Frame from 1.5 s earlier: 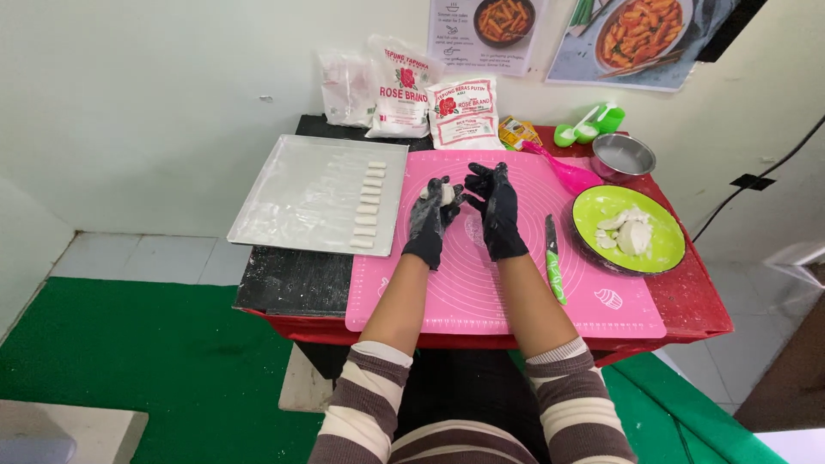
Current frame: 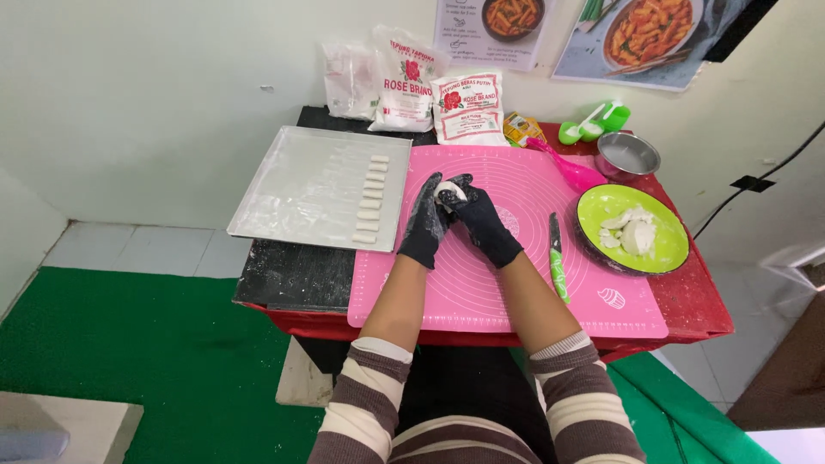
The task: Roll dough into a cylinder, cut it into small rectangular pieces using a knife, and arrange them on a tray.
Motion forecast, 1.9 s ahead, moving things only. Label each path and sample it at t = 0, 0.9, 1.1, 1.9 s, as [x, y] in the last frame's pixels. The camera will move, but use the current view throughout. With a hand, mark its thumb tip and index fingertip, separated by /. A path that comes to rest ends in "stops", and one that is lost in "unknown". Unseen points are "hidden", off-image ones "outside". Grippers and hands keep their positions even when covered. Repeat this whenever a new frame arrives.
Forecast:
left hand: [448, 167]/[456, 175] [446, 176]/[457, 180] [442, 181]/[454, 187] [421, 173]/[452, 165]
right hand: [432, 215]/[431, 194] [447, 188]/[445, 197] [443, 196]/[444, 200] [437, 194]/[440, 190]

